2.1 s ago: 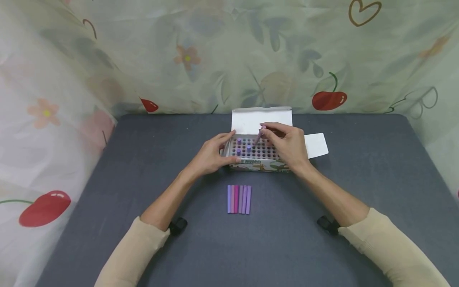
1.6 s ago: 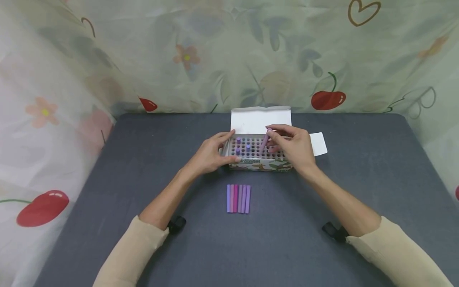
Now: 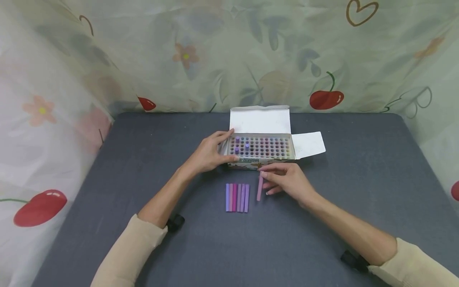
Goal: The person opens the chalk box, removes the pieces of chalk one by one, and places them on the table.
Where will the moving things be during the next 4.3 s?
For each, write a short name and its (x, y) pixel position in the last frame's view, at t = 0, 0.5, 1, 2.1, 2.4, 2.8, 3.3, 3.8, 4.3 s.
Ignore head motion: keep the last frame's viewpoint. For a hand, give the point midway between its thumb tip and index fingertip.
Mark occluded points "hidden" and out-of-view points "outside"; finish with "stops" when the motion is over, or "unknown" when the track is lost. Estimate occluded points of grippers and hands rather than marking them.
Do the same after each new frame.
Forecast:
pink chalk stick: (260, 187) (257, 193) (255, 198) (251, 199) stops
right hand: (260, 171) (255, 178) (253, 183) (253, 183) (254, 180) (253, 173) (256, 155) (257, 144) (252, 144)

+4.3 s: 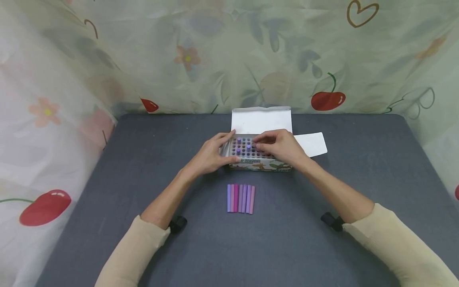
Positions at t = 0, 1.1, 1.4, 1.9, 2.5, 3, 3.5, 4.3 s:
lavender-blue chalk stick: (249, 148) (248, 148) (249, 148) (250, 145) (253, 139) (258, 144) (259, 160) (262, 181)
right hand: (253, 145) (247, 149) (247, 147) (248, 142) (253, 132) (259, 134) (259, 146) (261, 167)

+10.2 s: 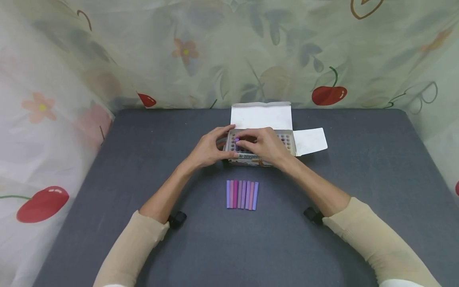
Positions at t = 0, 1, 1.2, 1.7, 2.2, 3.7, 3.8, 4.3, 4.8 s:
dark violet chalk stick: (238, 146) (250, 147) (254, 150) (258, 161) (262, 175) (259, 198) stops
right hand: (236, 141) (250, 136) (253, 138) (258, 147) (261, 161) (261, 182) (261, 182) (263, 181) (261, 172)

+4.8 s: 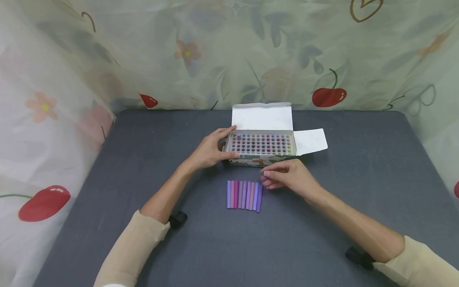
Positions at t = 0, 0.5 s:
right hand: (262, 173) (258, 159)

